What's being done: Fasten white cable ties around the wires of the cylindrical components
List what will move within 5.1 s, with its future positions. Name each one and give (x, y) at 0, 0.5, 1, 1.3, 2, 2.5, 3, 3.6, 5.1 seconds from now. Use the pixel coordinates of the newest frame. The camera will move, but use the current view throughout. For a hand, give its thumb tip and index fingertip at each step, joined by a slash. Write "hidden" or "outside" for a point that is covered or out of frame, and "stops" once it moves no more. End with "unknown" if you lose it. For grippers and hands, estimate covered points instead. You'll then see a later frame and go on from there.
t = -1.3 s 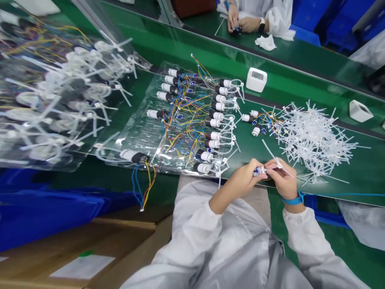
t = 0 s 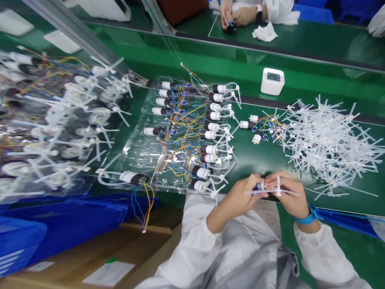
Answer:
black and white cylindrical component with wires: (260, 188) (259, 184) (257, 179) (254, 177) (280, 183) (268, 178) (268, 177) (268, 179) (267, 180)
white cable tie: (278, 189) (280, 176) (267, 175) (267, 168) (274, 165) (267, 160) (267, 164) (257, 163) (254, 166)
left hand: (267, 195)/(265, 186) (268, 187)/(263, 183) (265, 183)/(263, 174) (259, 180)/(259, 170) (280, 234)/(274, 208) (263, 175)/(264, 173) (253, 167)/(251, 163) (251, 168)/(251, 166) (252, 170)/(253, 168)
right hand: (268, 190)/(264, 189) (288, 183)/(281, 175) (263, 164)/(257, 161) (264, 157)/(256, 153) (266, 151)/(258, 154) (260, 147)/(252, 143) (259, 157)/(254, 158) (257, 164)/(253, 164) (256, 168)/(255, 168)

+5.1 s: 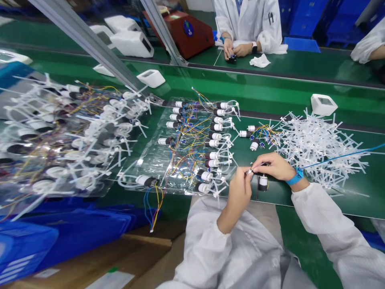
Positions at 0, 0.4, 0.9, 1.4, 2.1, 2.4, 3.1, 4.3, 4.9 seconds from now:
black and white cylindrical component with wires: (263, 182) (264, 183) (263, 182) (264, 185) (264, 184) (265, 186) (265, 186) (247, 182) (200, 194)
white cable tie: (251, 170) (252, 171) (250, 172) (252, 172) (251, 174) (250, 172) (252, 174) (246, 164) (201, 181)
left hand: (249, 174)/(251, 172) (250, 174)/(250, 172) (249, 174)/(250, 176) (251, 174)/(251, 174) (250, 175)/(251, 175) (249, 173)/(249, 174) (250, 175)/(250, 175) (258, 186)/(250, 173) (191, 202)/(206, 188)
right hand: (252, 171)/(252, 172) (254, 170)/(252, 172) (253, 170)/(251, 173) (254, 171)/(252, 172) (253, 172)/(252, 177) (255, 171)/(252, 172) (255, 169)/(252, 171) (264, 179)/(255, 169) (212, 197)/(208, 188)

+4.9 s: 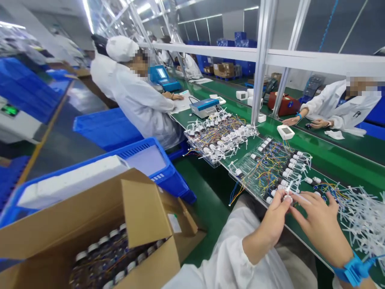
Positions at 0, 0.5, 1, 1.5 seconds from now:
black and white cylindrical component with wires: (288, 198) (252, 162) (245, 164) (247, 165)
white cable tie: (291, 191) (250, 155) (237, 163) (238, 163)
left hand: (293, 197)/(292, 197) (246, 153)/(253, 151) (223, 203)/(224, 195) (236, 222)/(240, 217)
right hand: (293, 205)/(287, 199) (248, 164)/(247, 162) (243, 167)/(244, 165) (246, 165)/(245, 164)

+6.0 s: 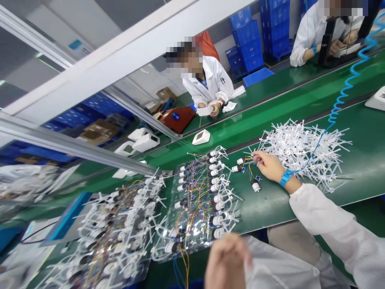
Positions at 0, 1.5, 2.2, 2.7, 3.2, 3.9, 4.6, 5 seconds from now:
black and white cylindrical component with wires: (256, 186) (248, 191) (247, 190) (246, 192) (249, 181) (250, 181) (254, 177) (252, 175)
right hand: (259, 163)/(250, 155) (256, 152)/(256, 152) (257, 150)/(257, 151) (259, 148)/(262, 151) (266, 140)/(268, 143) (262, 144)/(264, 148) (258, 152)/(259, 156) (260, 162)/(256, 165)

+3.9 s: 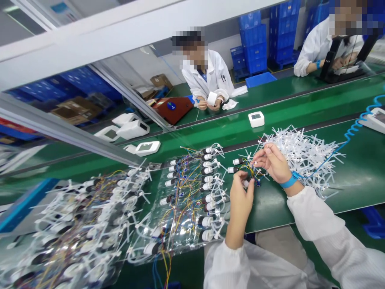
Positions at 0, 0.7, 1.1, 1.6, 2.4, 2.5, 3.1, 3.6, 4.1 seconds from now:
black and white cylindrical component with wires: (246, 184) (249, 180) (248, 177) (255, 176) (259, 174) (259, 175) (259, 173) (257, 177) (258, 178)
left hand: (251, 179)/(248, 173) (256, 174)/(258, 173) (252, 172)/(255, 172) (253, 171)/(256, 171) (252, 170)/(256, 170) (252, 170)/(256, 170) (254, 170)/(256, 169) (251, 170)/(255, 168) (241, 171)/(248, 172)
right hand: (264, 147)/(264, 151) (261, 155)/(259, 159) (259, 165)/(254, 168) (263, 176)/(259, 179) (264, 179)/(258, 175) (264, 180)/(258, 174) (264, 180)/(258, 171) (262, 181)/(255, 178) (262, 181)/(256, 172)

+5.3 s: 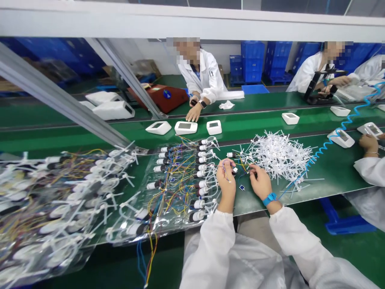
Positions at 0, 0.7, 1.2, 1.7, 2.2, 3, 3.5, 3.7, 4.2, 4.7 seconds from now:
black and white cylindrical component with wires: (253, 173) (266, 192) (273, 186) (273, 189) (256, 190) (259, 192) (245, 189) stops
left hand: (227, 160)/(234, 165) (264, 176)/(267, 178) (256, 190)/(256, 175) (241, 174)/(237, 163) (254, 192)/(255, 183) (254, 192)/(253, 187) (244, 187)/(242, 186) (240, 185)/(239, 185) (241, 184)/(239, 185) (244, 185)/(240, 186)
right hand: (252, 173)/(248, 167) (265, 184)/(259, 189) (271, 174)/(266, 184) (270, 175)/(263, 186) (259, 185)/(258, 193) (258, 183)/(255, 181) (248, 185)/(246, 182) (255, 167)/(255, 164) (251, 157)/(251, 160) (251, 160)/(253, 163)

